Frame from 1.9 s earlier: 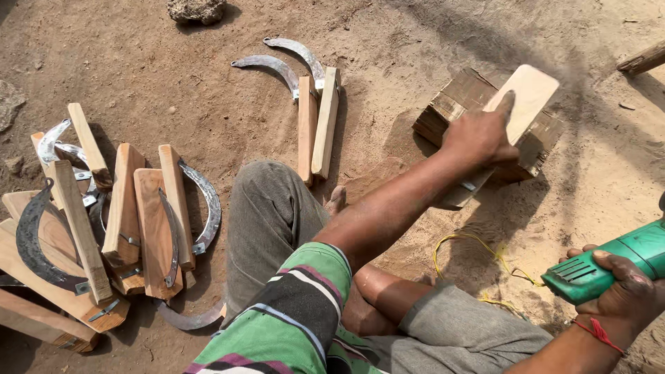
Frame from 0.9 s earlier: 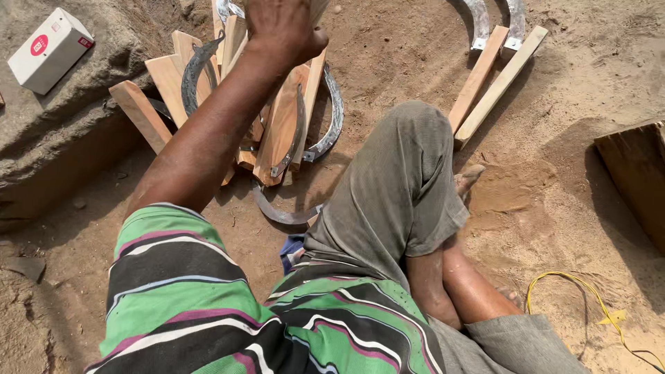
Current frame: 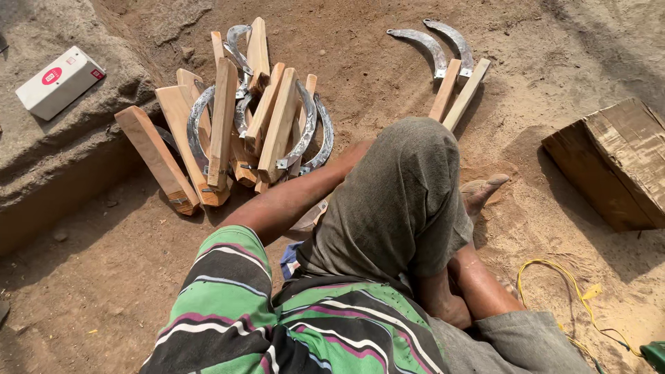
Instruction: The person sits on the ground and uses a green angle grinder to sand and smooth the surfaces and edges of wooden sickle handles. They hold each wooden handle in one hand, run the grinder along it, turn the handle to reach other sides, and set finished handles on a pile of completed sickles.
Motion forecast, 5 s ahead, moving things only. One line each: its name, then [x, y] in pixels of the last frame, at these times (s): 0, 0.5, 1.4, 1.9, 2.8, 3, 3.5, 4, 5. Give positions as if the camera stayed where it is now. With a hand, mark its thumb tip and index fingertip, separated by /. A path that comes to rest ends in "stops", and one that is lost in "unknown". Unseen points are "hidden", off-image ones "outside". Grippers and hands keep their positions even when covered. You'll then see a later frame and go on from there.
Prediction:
green angle grinder: [655, 355] outside [654, 349] [646, 348] [649, 351] [654, 341] [664, 308] outside outside
sickle with reddish wooden handle: [312, 216] [362, 72] [240, 168] [250, 189] [244, 129] [219, 118] outside [559, 181] [544, 218]
left hand: [387, 157]/[379, 152] [328, 7]/[319, 14] [174, 151]/[177, 151] [211, 240]/[179, 182] [229, 168]/[223, 125] [195, 161]/[190, 111] [371, 59]/outside [501, 221]/[497, 184] [519, 238]/[517, 238]
right hand: [419, 197]/[416, 193] [414, 201]/[412, 196] [412, 197]/[411, 191] [411, 198]/[410, 191] [411, 198]/[412, 190] [406, 197]/[407, 188] [522, 221]/[527, 212] outside [625, 288]/outside

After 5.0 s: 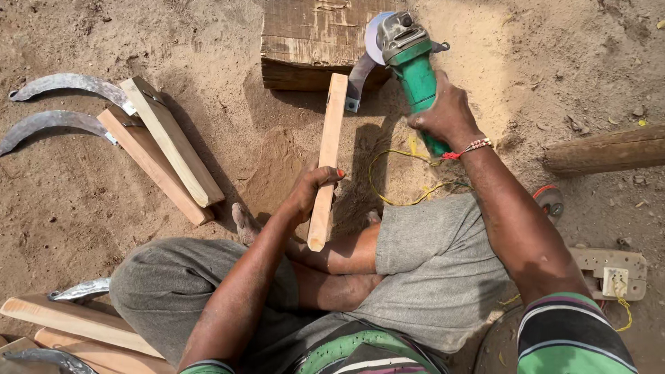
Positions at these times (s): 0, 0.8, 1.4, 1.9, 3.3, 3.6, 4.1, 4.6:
green angle grinder: [415, 78] [406, 96] [394, 90] [385, 80] [395, 71] [416, 73] [418, 68] [405, 71]
sickle with reddish wooden handle: [329, 156] [320, 149] [315, 149] [321, 147] [336, 167] [322, 180] [336, 186] [332, 185]
left hand: [336, 173]/[335, 165] [325, 163]/[326, 163] [322, 162]/[324, 169] [333, 155]/[333, 163] [352, 174]/[353, 183] [334, 185]/[328, 188] [348, 186]/[316, 152] [339, 186]/[318, 154]
right hand: [413, 124]/[430, 86] [410, 133]/[422, 96] [401, 134]/[417, 93] [395, 120]/[411, 83] [392, 111]/[411, 68] [400, 112]/[424, 74] stops

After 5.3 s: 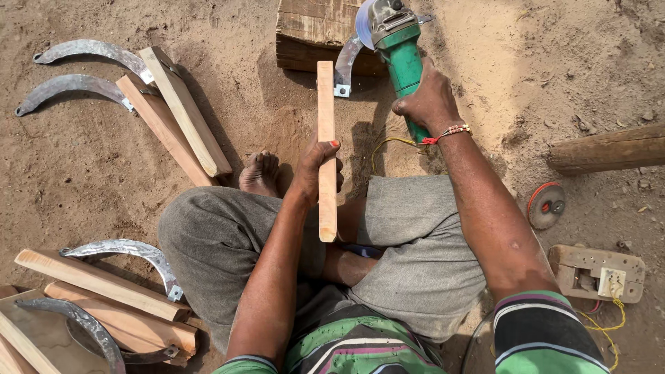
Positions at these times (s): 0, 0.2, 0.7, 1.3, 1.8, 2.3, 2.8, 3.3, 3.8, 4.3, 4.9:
green angle grinder: [402, 62] [392, 78] [389, 80] [383, 87] [385, 68] [377, 76] [386, 54] [385, 80] [390, 81] [376, 73] [406, 46]
sickle with reddish wooden handle: [327, 146] [321, 147] [314, 145] [318, 149] [326, 149] [324, 154] [324, 152] [323, 152] [319, 152] [313, 157] [302, 159]
left hand: [331, 146]/[333, 132] [329, 142]/[328, 135] [320, 137]/[322, 144] [329, 151]/[321, 125] [338, 157]/[328, 135] [341, 160]/[317, 135] [337, 162]/[314, 127] [339, 156]/[321, 131] [335, 163]/[314, 132] [330, 168]/[309, 141] [317, 167]/[288, 138]
right hand: [399, 113]/[418, 72] [397, 119]/[411, 76] [392, 127]/[408, 84] [394, 128]/[405, 87] [392, 118]/[405, 81] [395, 116]/[405, 78] [402, 105]/[414, 66] [411, 115]/[416, 79] [399, 126]/[410, 91] [381, 116]/[398, 83] [398, 90]/[417, 65]

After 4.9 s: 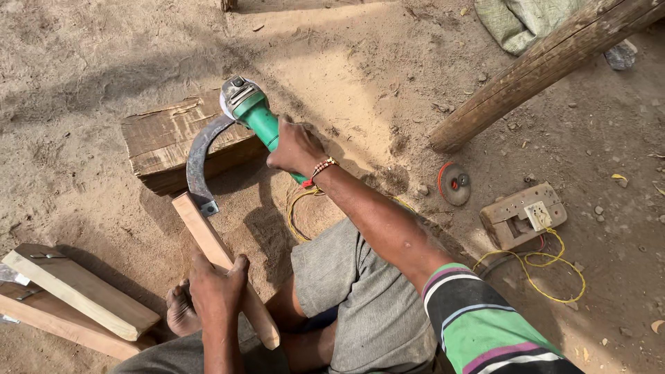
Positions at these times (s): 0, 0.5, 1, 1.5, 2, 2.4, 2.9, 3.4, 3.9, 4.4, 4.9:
green angle grinder: [262, 123] [253, 130] [235, 146] [234, 147] [229, 149] [221, 146] [221, 147] [230, 143] [244, 130] [259, 126] [239, 142]
sickle with reddish wooden handle: [222, 263] [216, 265] [195, 238] [195, 238] [183, 208] [174, 184] [183, 211] [185, 171] [238, 260] [252, 258] [244, 255]
left hand: [241, 261]/[201, 250] [229, 259]/[191, 257] [225, 161]/[243, 168] [229, 150]/[239, 158] [228, 137]/[237, 144] [215, 150]/[204, 162] [221, 179]/[231, 191] [233, 154]/[243, 171] [230, 246]/[242, 247] [248, 238]/[245, 236] [239, 231]/[256, 232]
right hand: [277, 159]/[281, 131] [271, 166]/[274, 135] [257, 179]/[259, 143] [255, 196]/[242, 128] [241, 190]/[228, 119] [236, 186]/[231, 125] [232, 189]/[228, 122] [235, 185]/[234, 125] [257, 171]/[254, 113] [280, 167]/[265, 115] [267, 176]/[251, 126]

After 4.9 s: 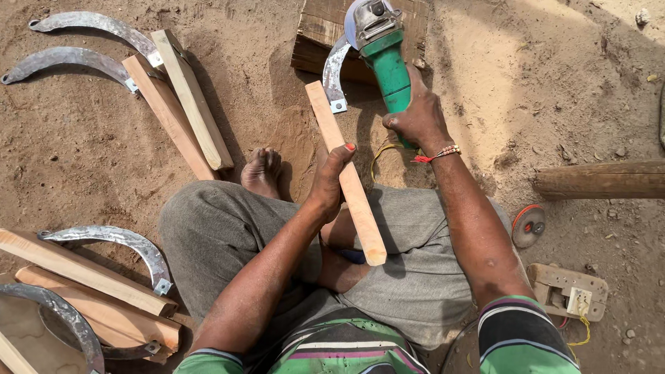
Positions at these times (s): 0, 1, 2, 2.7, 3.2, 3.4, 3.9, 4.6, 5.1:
green angle grinder: [388, 69] [376, 91] [394, 72] [377, 63] [405, 66] [409, 72] [399, 70] [380, 95] [391, 75]
sickle with reddish wooden handle: [344, 168] [322, 158] [330, 174] [332, 172] [335, 170] [335, 169] [336, 168] [331, 166] [336, 169]
left hand: [348, 147]/[350, 156] [323, 141]/[330, 152] [343, 174]/[328, 166] [347, 174]/[323, 157] [349, 171]/[324, 155] [349, 170]/[323, 154] [349, 168]/[324, 155] [347, 166]/[322, 152] [349, 142]/[340, 149]
right hand: [388, 115]/[408, 61] [385, 138]/[390, 83] [392, 120]/[411, 68] [388, 115]/[402, 67] [408, 119]/[430, 70] [412, 122]/[433, 72] [399, 115]/[417, 64] [392, 136]/[401, 93] [393, 125]/[413, 66]

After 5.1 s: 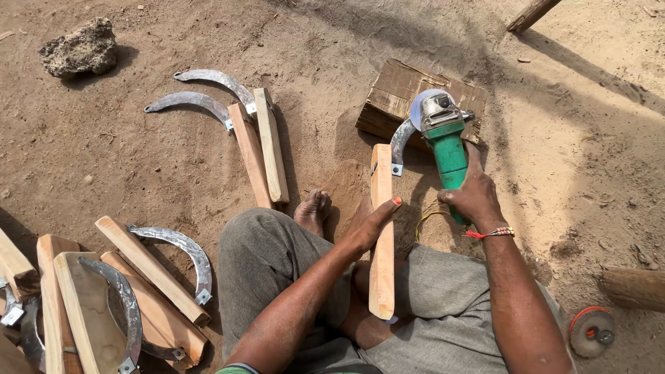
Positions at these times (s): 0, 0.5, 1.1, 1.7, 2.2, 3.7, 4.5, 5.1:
green angle grinder: [447, 149] [463, 152] [472, 144] [454, 148] [432, 164] [410, 153] [486, 152] outside
sickle with reddish wooden handle: [381, 224] [391, 231] [384, 232] [375, 228] [358, 227] [344, 211] [347, 202] [396, 137]
left hand: [398, 202]/[388, 207] [404, 208]/[386, 203] [394, 210]/[388, 220] [382, 206]/[385, 222] [367, 209]/[371, 221] [352, 204]/[353, 209] [356, 191]/[358, 194] [414, 158]/[382, 110]
right hand: [444, 194]/[470, 144] [449, 187]/[483, 141] [451, 186]/[483, 149] [436, 191]/[463, 158] [432, 211]/[443, 171] [413, 197]/[429, 172] [462, 174]/[475, 164] [619, 194]/[657, 159]

